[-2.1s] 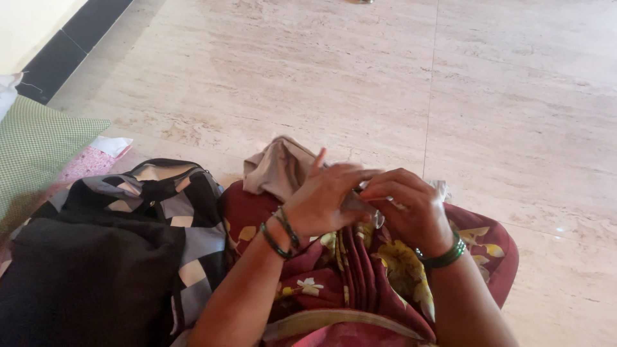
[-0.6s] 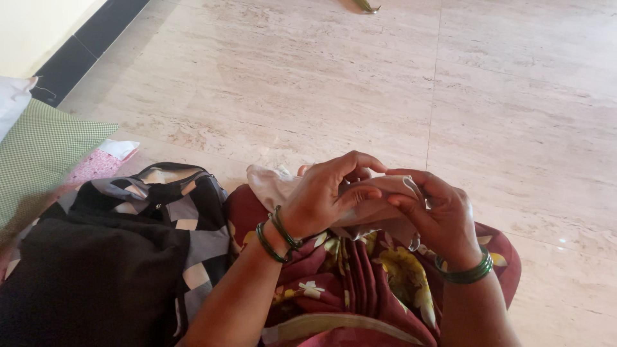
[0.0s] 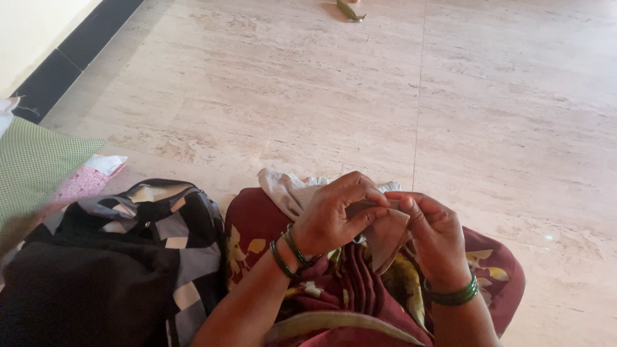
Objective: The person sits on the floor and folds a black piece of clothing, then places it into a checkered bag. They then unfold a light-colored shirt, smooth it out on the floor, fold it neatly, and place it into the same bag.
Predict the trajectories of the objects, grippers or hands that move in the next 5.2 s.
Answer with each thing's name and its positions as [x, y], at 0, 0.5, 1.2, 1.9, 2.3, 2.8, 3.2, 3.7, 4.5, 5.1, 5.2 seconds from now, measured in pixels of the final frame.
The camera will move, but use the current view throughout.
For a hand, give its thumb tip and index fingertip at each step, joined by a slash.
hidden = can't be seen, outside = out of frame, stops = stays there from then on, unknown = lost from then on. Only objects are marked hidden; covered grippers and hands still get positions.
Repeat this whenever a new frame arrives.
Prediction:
light grey shirt: [381, 227] [386, 221] [414, 221] [400, 191] [399, 219] [461, 76] [351, 155] [346, 161] [372, 186] [321, 208] [315, 205]
left hand: [381, 212]/[384, 205] [357, 229]/[349, 208] [321, 243]/[326, 215] [264, 144]/[271, 128] [268, 139]/[278, 130] [321, 60]/[320, 51] [261, 149]/[251, 132] [334, 225]/[335, 201] [354, 190]/[348, 174] [308, 178]/[295, 157] [284, 168]/[270, 149]
right hand: [412, 202]/[391, 197] [454, 203]/[455, 198] [572, 214]/[572, 204] [597, 224]/[573, 213] [541, 198]/[529, 199] [611, 158]/[601, 156] [392, 194]/[391, 186] [341, 200]/[338, 192] [361, 200]/[387, 194] [380, 203]/[379, 187] [378, 201]/[376, 191]

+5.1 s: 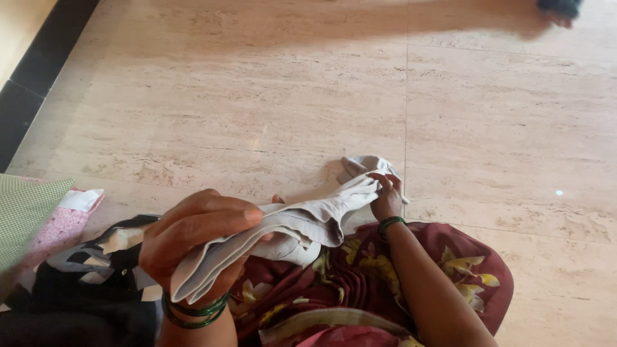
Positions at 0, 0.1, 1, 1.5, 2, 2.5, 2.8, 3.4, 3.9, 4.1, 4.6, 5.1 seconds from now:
light grey shirt: [308, 217] [302, 215] [323, 163] [342, 161] [347, 161] [348, 169] [349, 164] [347, 161] [341, 163] [343, 165] [343, 159] [344, 156]
left hand: [264, 231]/[244, 209] [232, 226]/[213, 204] [189, 104]/[181, 101] [236, 202]/[236, 189] [311, 201]/[307, 172] [300, 183]/[291, 179] [297, 145]/[290, 126] [257, 132]/[245, 133] [315, 147]/[307, 130] [313, 148]/[305, 130] [339, 161]/[339, 143] [271, 135]/[255, 121]
right hand: [376, 191]/[373, 174] [374, 190]/[371, 179] [492, 154]/[482, 149] [481, 192]/[480, 176] [400, 205]/[395, 187] [409, 195]/[404, 190] [385, 183]/[386, 165] [411, 155]/[419, 140] [415, 153]/[426, 140] [425, 153]/[437, 140] [344, 170]/[344, 152] [432, 151]/[448, 140]

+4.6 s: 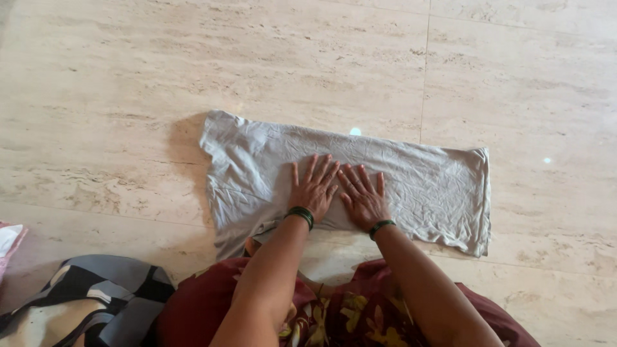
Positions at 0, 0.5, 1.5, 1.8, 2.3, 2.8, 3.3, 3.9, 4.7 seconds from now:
light grey shirt: [342, 181] [344, 177] [341, 180] [338, 182] [344, 191] [351, 182] [355, 186] [353, 194] [344, 187]
left hand: [338, 185]/[338, 160] [247, 146]/[225, 125] [288, 140]/[274, 116] [342, 182]/[346, 157] [278, 187]/[258, 164] [252, 211]/[211, 196] [257, 205]/[229, 182] [266, 201]/[223, 179] [242, 169]/[201, 154]
right hand: [342, 195]/[343, 170] [456, 175]/[477, 159] [443, 161]/[466, 147] [347, 182]/[352, 158] [411, 196]/[434, 177] [330, 257]/[321, 227] [288, 245]/[267, 215] [254, 248]/[278, 205] [297, 167]/[300, 162]

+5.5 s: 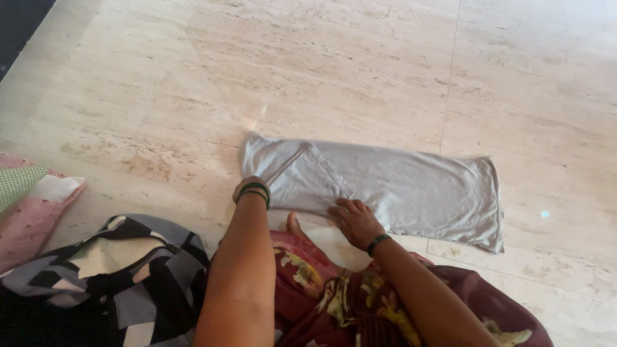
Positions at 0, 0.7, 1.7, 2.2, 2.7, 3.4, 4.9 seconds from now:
light grey shirt: [371, 188] [360, 191] [368, 189] [343, 179] [338, 183] [332, 180] [332, 184]
left hand: [263, 186]/[256, 184] [242, 148]/[231, 147] [357, 224]/[360, 185] [353, 176]/[346, 166] [339, 182]/[340, 152] [345, 181]/[340, 164] [321, 199]/[319, 194]
right hand: [338, 224]/[331, 209] [342, 226]/[335, 218] [469, 219]/[496, 226] [378, 205]/[382, 179] [383, 204]/[387, 187] [404, 177]/[413, 170] [360, 202]/[364, 180]

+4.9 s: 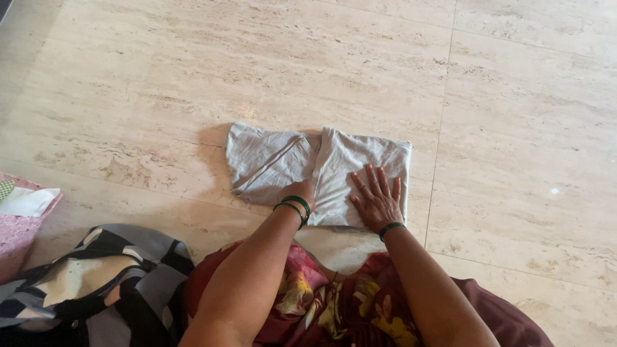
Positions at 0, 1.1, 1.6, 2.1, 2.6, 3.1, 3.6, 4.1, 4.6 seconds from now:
light grey shirt: [320, 177] [324, 177] [362, 182] [332, 176] [333, 176] [337, 177] [334, 183] [242, 279] outside
left hand: [310, 194]/[307, 188] [332, 170]/[319, 142] [353, 166]/[349, 159] [308, 151]/[303, 145] [317, 154]/[311, 127] [319, 181]/[317, 147] [339, 198]/[329, 188] [228, 236]/[267, 204] outside/[143, 344]
right hand: [350, 196]/[354, 172] [405, 181]/[414, 181] [411, 167]/[420, 155] [349, 186]/[355, 168] [333, 201]/[335, 175] [362, 192]/[384, 173] [361, 202]/[365, 187] outside outside/[258, 322]

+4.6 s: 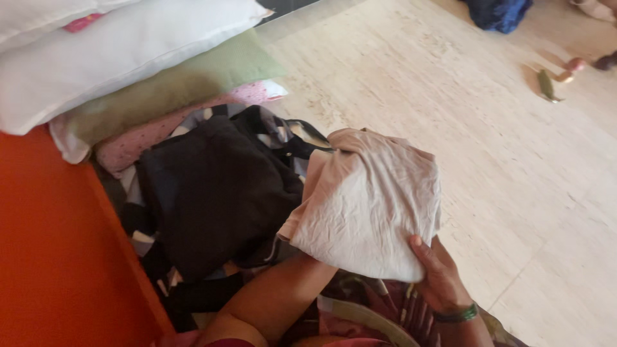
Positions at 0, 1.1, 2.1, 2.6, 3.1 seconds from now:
light grey shirt: [368, 202] [187, 186] [161, 198] [158, 196] [153, 199]
folded black garment: [217, 193] [217, 193] [239, 171] [233, 164] [230, 157]
left hand: [361, 181]/[381, 169] [242, 159]/[235, 136] [242, 178]/[226, 190] [245, 187]/[223, 194] [241, 209]/[234, 183]
right hand: [414, 235]/[415, 216] [270, 211]/[266, 193] [295, 206]/[297, 203] [260, 210]/[285, 188] [264, 195]/[266, 199]

